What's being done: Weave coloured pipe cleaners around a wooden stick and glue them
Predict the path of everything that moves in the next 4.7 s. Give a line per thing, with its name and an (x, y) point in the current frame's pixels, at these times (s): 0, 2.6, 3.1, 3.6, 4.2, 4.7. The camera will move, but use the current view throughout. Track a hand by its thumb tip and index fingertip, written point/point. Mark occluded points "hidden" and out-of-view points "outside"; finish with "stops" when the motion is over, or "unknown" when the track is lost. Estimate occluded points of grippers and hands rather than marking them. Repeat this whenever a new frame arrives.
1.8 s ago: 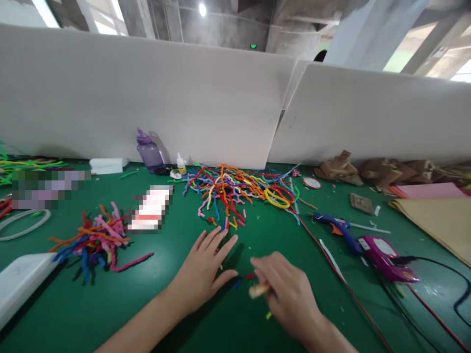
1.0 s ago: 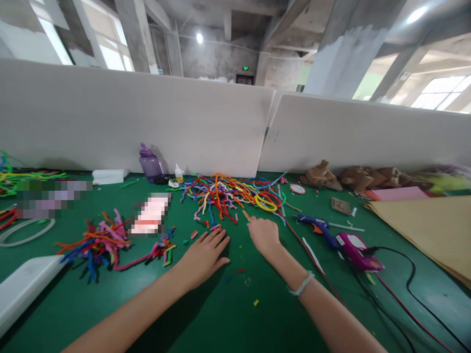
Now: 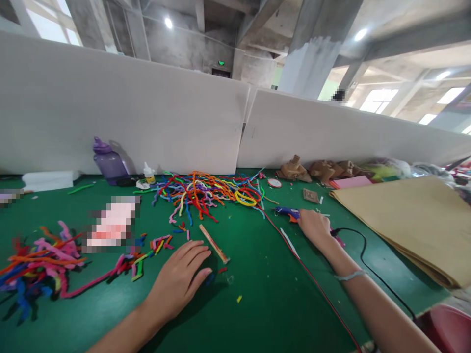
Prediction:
wooden stick: (213, 244) (213, 244) (230, 221) (215, 228) (203, 231) (206, 234)
bunch of short pipe cleaner scraps: (144, 255) (144, 255) (144, 255) (128, 261) (137, 254) (137, 254)
right hand: (301, 218)/(303, 218) (222, 266)/(222, 244) (235, 232)/(228, 220) (224, 233)/(215, 230) (214, 237)/(202, 231) (217, 235)/(207, 224)

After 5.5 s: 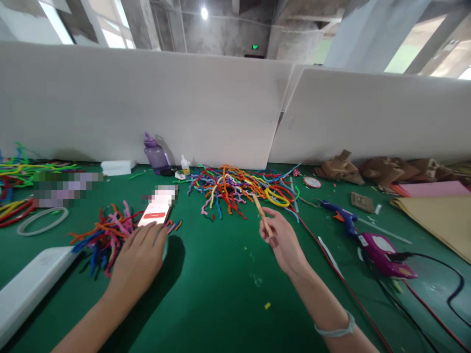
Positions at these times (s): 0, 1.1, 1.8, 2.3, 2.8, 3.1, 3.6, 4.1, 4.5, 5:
left hand: (166, 243)/(174, 230) (194, 212)/(196, 213) (189, 245)/(197, 245) (196, 203)/(193, 213) (230, 186)/(224, 200) (221, 184)/(224, 200) (223, 191)/(221, 203) (223, 194)/(225, 201) (221, 194)/(223, 201) (217, 200)/(218, 206)
right hand: (266, 219)/(263, 210) (266, 221)/(261, 212) (227, 198)/(228, 199) (232, 161)/(240, 180) (232, 159)/(236, 177) (230, 163)/(234, 178) (228, 164)/(231, 181) (226, 164)/(228, 182) (221, 167)/(223, 187) (208, 180)/(214, 192)

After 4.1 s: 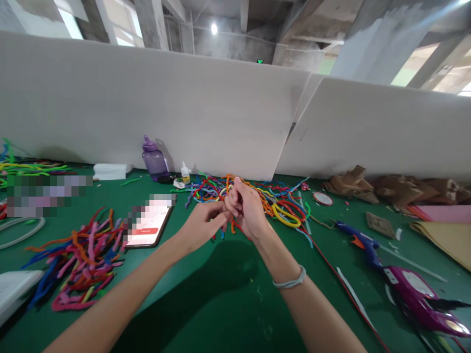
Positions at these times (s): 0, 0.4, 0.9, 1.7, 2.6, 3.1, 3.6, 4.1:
orange pipe cleaner: hidden hidden hidden hidden hidden (241, 154) (214, 201) (225, 199)
left hand: (230, 214)/(232, 223) (227, 214)/(229, 221) (221, 219)/(223, 226) (210, 206)/(213, 200) (217, 220)/(217, 217) (215, 195)/(219, 193) (192, 182)/(189, 170) (195, 186)/(195, 185)
right hand: (236, 179)/(238, 200) (230, 182)/(231, 206) (213, 196)/(219, 210) (245, 201)/(246, 192) (228, 212)/(230, 214) (234, 190)/(236, 195) (236, 222)/(244, 225) (254, 210)/(259, 213)

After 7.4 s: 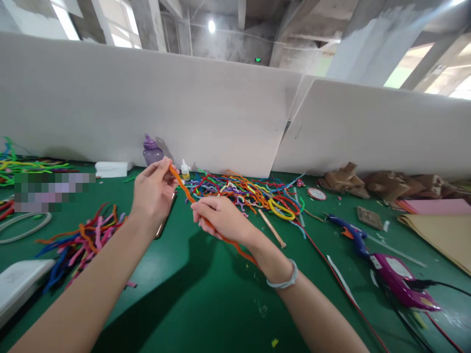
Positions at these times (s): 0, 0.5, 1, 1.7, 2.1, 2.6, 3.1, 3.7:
orange pipe cleaner: (208, 222) (178, 221) (166, 183) (171, 176) (169, 175) (171, 186) (152, 194) (145, 207)
left hand: (172, 160)/(169, 163) (149, 163)/(148, 165) (120, 158)/(118, 159) (114, 158)/(114, 158) (110, 157)/(112, 158) (114, 159)/(115, 159) (92, 164)/(92, 165) (102, 163)/(81, 152)
right hand: (192, 207)/(198, 224) (180, 229)/(187, 245) (207, 204)/(211, 207) (224, 192)/(228, 194) (222, 192)/(222, 200) (218, 210)/(234, 217) (202, 220)/(205, 227) (184, 251)/(194, 255)

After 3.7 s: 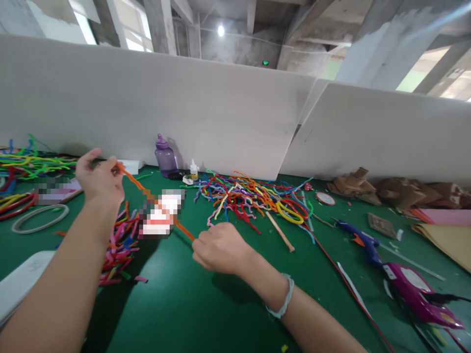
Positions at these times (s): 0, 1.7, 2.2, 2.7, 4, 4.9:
orange pipe cleaner: (158, 204) (220, 240) (236, 256) (224, 248) (224, 267) (225, 286)
red pipe cleaner: hidden (245, 220) (238, 212) (249, 204) (246, 192) (244, 286)
left hand: (118, 160)/(100, 149) (222, 209)/(221, 209) (227, 214)/(225, 210) (222, 205)/(222, 203) (217, 199)/(217, 202) (253, 228)/(249, 231)

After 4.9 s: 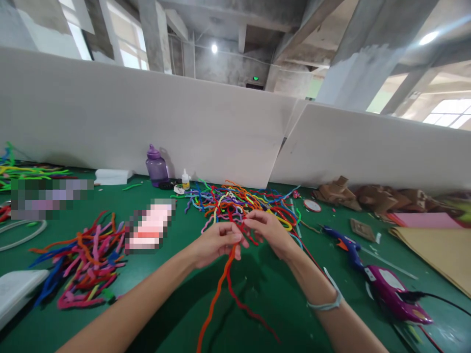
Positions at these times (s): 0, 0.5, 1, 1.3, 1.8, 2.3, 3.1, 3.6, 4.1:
orange pipe cleaner: (216, 297) (208, 302) (189, 305) (189, 306) (191, 307) (221, 292) (221, 296) (219, 298) (221, 292)
red pipe cleaner: (235, 297) (226, 305) (215, 300) (214, 302) (215, 303) (226, 302) (222, 316) (217, 322) (226, 313)
left hand: (244, 237)/(240, 241) (244, 243)/(241, 248) (241, 243)/(242, 252) (240, 244)/(242, 256) (242, 244)/(245, 245) (240, 226)/(241, 230) (241, 228)/(241, 231) (242, 235)/(241, 238) (236, 221)/(231, 228)
right hand: (245, 221)/(245, 224) (248, 223)/(246, 227) (247, 222)/(246, 224) (246, 222)/(245, 225) (245, 221)/(246, 222) (243, 225)/(246, 227) (238, 225)/(245, 225) (239, 230)/(242, 225) (232, 228)/(233, 241)

